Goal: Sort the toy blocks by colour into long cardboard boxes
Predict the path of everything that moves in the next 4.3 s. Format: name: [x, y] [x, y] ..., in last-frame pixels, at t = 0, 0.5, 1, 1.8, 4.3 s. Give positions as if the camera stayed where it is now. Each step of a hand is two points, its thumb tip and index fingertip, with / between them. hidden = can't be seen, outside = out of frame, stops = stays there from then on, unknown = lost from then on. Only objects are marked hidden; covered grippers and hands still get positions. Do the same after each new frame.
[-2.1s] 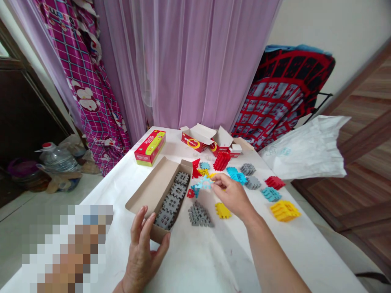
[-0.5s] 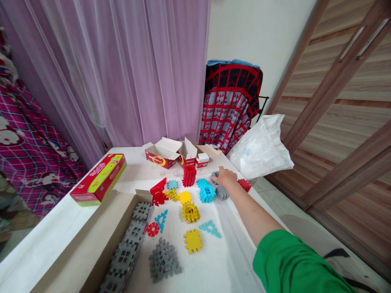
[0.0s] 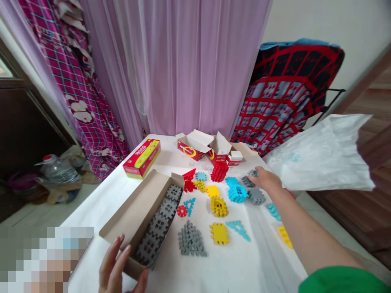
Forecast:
stack of grey blocks: [250, 177] [176, 212] [144, 241] [158, 228] [160, 224]
small stack of grey blocks: [245, 186] [245, 186] [245, 186] [245, 186] [247, 171]
left hand: [139, 261]/[129, 245] [138, 263]/[125, 246] [139, 265]/[122, 248] [139, 265]/[121, 248] unknown
right hand: [250, 175]/[256, 170] [176, 223]/[174, 192] [145, 254]/[145, 223] [156, 243]/[156, 216] [240, 177]/[245, 168]

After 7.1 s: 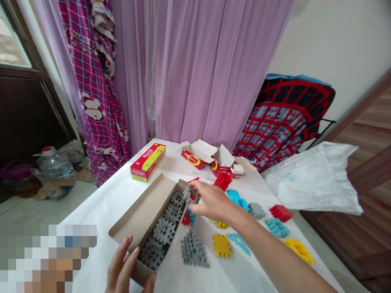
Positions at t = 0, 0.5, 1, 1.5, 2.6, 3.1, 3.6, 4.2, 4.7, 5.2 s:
light blue triangle block: [239, 242] [239, 242] [239, 242] [239, 242] [239, 242] [239, 242] [238, 249] [245, 240] [172, 242] [156, 247]
small stack of grey blocks: [190, 195] [180, 199] stops
right hand: [192, 207]/[188, 189] [188, 200]/[187, 191] [250, 217]/[246, 221] [256, 208]/[255, 199] [258, 209]/[263, 198] [258, 214]/[254, 213] [231, 245]/[228, 238] [250, 247]/[253, 249] [184, 239]/[180, 242] [161, 245]/[161, 245]

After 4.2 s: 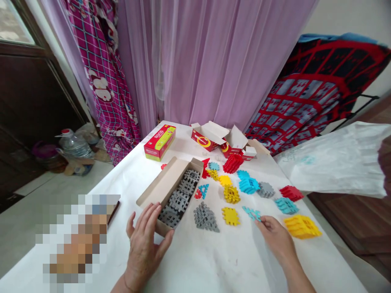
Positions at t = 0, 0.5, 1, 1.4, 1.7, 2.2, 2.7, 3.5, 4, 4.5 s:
light blue triangle block: [252, 214] [187, 209] [172, 213] [172, 213] [170, 212] [172, 216] [182, 202] [190, 193] [262, 209] [267, 210]
left hand: [166, 226]/[162, 206] [168, 227]/[164, 214] [168, 228]/[164, 213] [168, 228]/[163, 214] [168, 228]/[163, 214] [168, 229]/[163, 213] [169, 229]/[164, 214] [168, 228]/[163, 213] [165, 225]/[160, 207] [161, 220]/[158, 202]
right hand: [257, 220]/[260, 221] [199, 207]/[195, 209] [177, 211]/[178, 212] [180, 212]/[179, 212] [176, 211]/[178, 212] [182, 212]/[178, 213] [189, 200]/[187, 201] [199, 196]/[196, 196] [272, 216]/[268, 212] [263, 220]/[256, 219]

